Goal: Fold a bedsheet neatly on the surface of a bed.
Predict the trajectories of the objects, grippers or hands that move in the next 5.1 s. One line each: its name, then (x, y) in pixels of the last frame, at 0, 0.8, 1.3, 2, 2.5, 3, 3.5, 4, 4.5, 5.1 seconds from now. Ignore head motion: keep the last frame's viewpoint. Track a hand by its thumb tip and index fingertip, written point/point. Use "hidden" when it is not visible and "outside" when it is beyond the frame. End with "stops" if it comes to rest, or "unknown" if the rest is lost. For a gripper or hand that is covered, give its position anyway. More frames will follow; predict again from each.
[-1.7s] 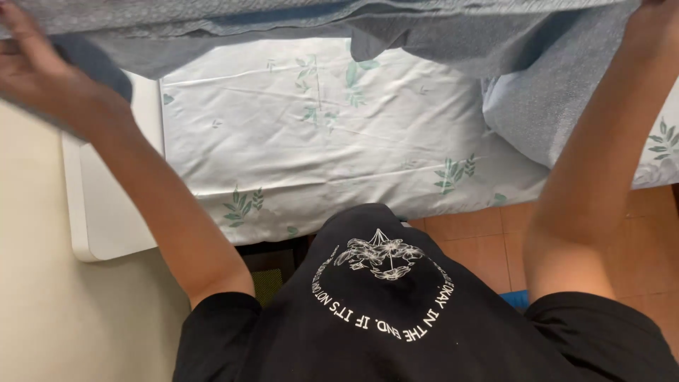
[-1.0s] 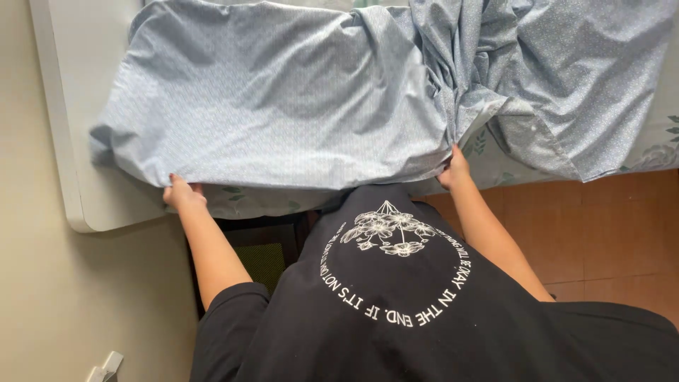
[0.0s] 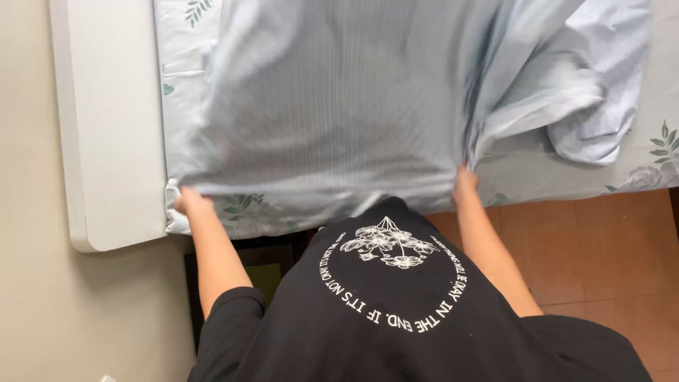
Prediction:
light blue patterned bedsheet: (403, 80) (398, 10) (416, 103) (392, 77) (383, 129) (363, 128) (360, 120) (363, 119) (353, 125) (352, 140)
left hand: (182, 180)/(184, 178) (42, 78)/(51, 73) (174, 144)/(181, 149) (84, 152)/(68, 151) (270, 218)/(274, 227) (355, 186)/(362, 176) (343, 143)/(340, 142) (343, 141)/(342, 140) (342, 168)/(346, 159) (338, 202)/(331, 228)
right hand: (467, 157)/(466, 162) (593, 4)/(629, 14) (479, 125)/(489, 124) (511, 119)/(506, 119) (437, 195)/(429, 199) (420, 163)/(418, 174) (407, 198)/(409, 190) (416, 195)/(414, 198) (433, 184)/(428, 194) (438, 196)/(438, 199)

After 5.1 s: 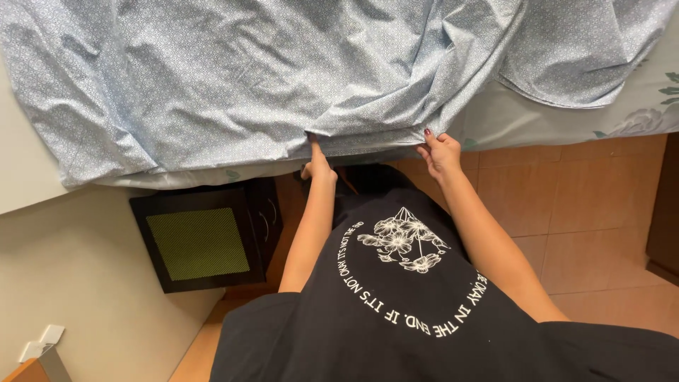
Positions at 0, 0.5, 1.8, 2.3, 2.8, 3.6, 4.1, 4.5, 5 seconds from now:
light blue patterned bedsheet: (329, 62) (333, 64) (337, 66) (337, 65) (327, 66) (334, 56) (346, 44) (349, 56) (345, 67)
left hand: (314, 138)/(307, 167) (308, 144)/(304, 148) (283, 157)/(286, 155) (273, 163)/(259, 170) (268, 147)/(281, 148) (280, 142)/(280, 135) (222, 139)/(223, 133) (240, 153)/(248, 141) (254, 162)/(259, 157)
right hand: (427, 132)/(427, 135) (440, 136)/(438, 136) (441, 123)/(439, 126) (473, 124)/(465, 126) (468, 120)/(461, 121) (454, 105)/(449, 107) (443, 83)/(435, 85) (458, 118)/(435, 118) (457, 119)/(444, 135)

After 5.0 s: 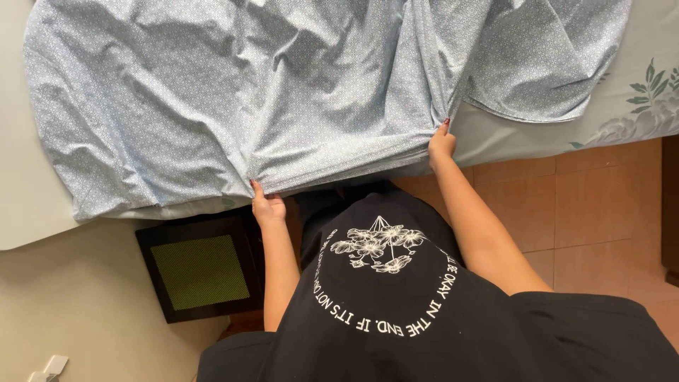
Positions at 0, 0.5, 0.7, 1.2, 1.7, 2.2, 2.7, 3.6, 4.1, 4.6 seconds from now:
light blue patterned bedsheet: (329, 83) (314, 82) (313, 80) (314, 76) (320, 74) (332, 77) (347, 79) (356, 63) (345, 45) (351, 31)
left hand: (253, 181)/(257, 176) (267, 170)/(266, 168) (261, 170)/(259, 167) (273, 175)/(272, 168) (299, 172)/(299, 170) (304, 168)/(303, 171) (326, 154)/(338, 160) (365, 140)/(369, 140) (341, 135)/(343, 136) (321, 117)/(323, 111)
right hand: (443, 117)/(433, 136) (451, 106)/(434, 112) (452, 107)/(436, 114) (456, 118)/(445, 117) (451, 124)/(444, 123) (461, 121)/(446, 120) (450, 123)/(433, 118) (445, 121)/(437, 120) (418, 81)/(439, 56) outside

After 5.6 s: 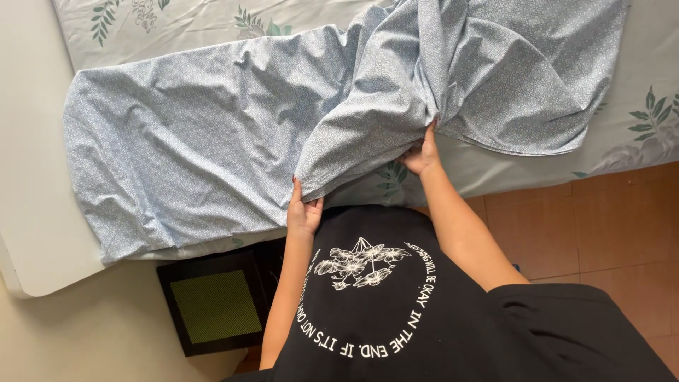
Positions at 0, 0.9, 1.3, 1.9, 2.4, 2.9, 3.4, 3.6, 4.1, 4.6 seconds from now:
light blue patterned bedsheet: (350, 106) (334, 121) (350, 149) (348, 136) (340, 131) (347, 126) (350, 133) (344, 149) (340, 161) (335, 152)
left hand: (295, 181)/(302, 176) (250, 200)/(256, 191) (286, 230)/(287, 223) (246, 212)/(252, 206) (228, 178)/(241, 177) (227, 186)/(242, 177) (208, 218)/(223, 202) (212, 221)/(228, 207) (251, 237)/(259, 226) (231, 212)/(241, 211)
right hand: (438, 120)/(410, 125) (478, 70)/(458, 67) (483, 184)/(468, 178) (484, 117)/(469, 114) (471, 111)/(464, 119) (448, 155)/(439, 159) (457, 163)/(433, 145) (469, 170)/(446, 161) (491, 193)/(471, 185) (493, 162)/(475, 161)

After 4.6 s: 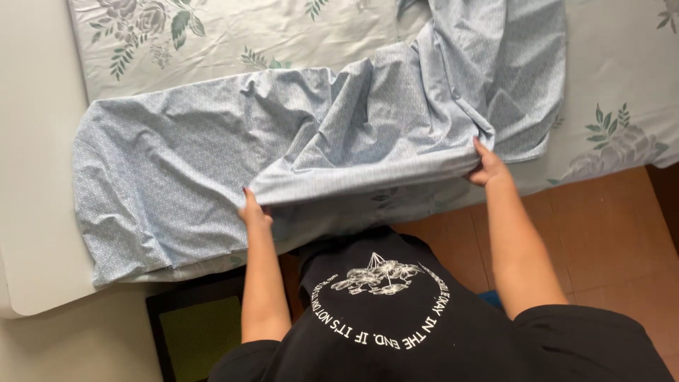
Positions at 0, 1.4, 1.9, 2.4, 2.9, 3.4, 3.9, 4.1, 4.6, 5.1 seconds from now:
light blue patterned bedsheet: (339, 127) (339, 99) (329, 92) (323, 112) (312, 132) (304, 140) (304, 141) (304, 135) (313, 130) (325, 123)
left hand: (245, 182)/(252, 184) (249, 192)/(238, 193) (168, 108)/(175, 119) (233, 197)/(238, 199) (227, 208)/(232, 209) (252, 215)/(251, 218) (305, 216)/(325, 209) (366, 186)/(388, 191) (382, 176)/(385, 175) (343, 157)/(342, 151)
right hand: (477, 133)/(463, 137) (491, 128)/(498, 129) (555, 27)/(550, 46) (497, 138)/(490, 149) (469, 168)/(464, 172) (462, 172)/(459, 172) (451, 178)/(447, 177) (445, 169)/(442, 169) (442, 154)/(431, 153) (450, 110)/(435, 107)

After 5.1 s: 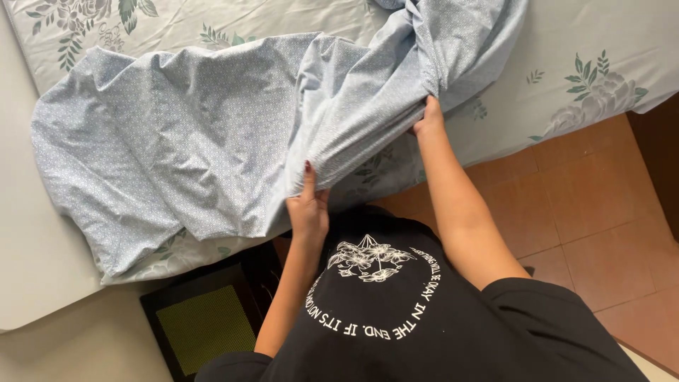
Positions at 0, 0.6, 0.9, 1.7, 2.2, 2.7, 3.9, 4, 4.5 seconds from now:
light blue patterned bedsheet: (292, 122) (288, 118) (275, 117) (265, 127) (268, 137) (262, 139) stops
left hand: (307, 168)/(307, 159) (189, 188)/(196, 175) (165, 175)/(174, 168) (236, 188)/(223, 177) (270, 189)/(270, 185) (244, 184)/(244, 172) (332, 207)/(338, 207) (335, 211)/(339, 211) (334, 195)/(337, 190)
right hand: (428, 90)/(413, 86) (513, 91)/(491, 81) (490, 82)/(485, 85) (370, 169)/(359, 154) (375, 120)/(377, 117) (375, 136)/(384, 101) (417, 181)/(411, 175) (422, 174)/(415, 169) (419, 184)/(421, 180)

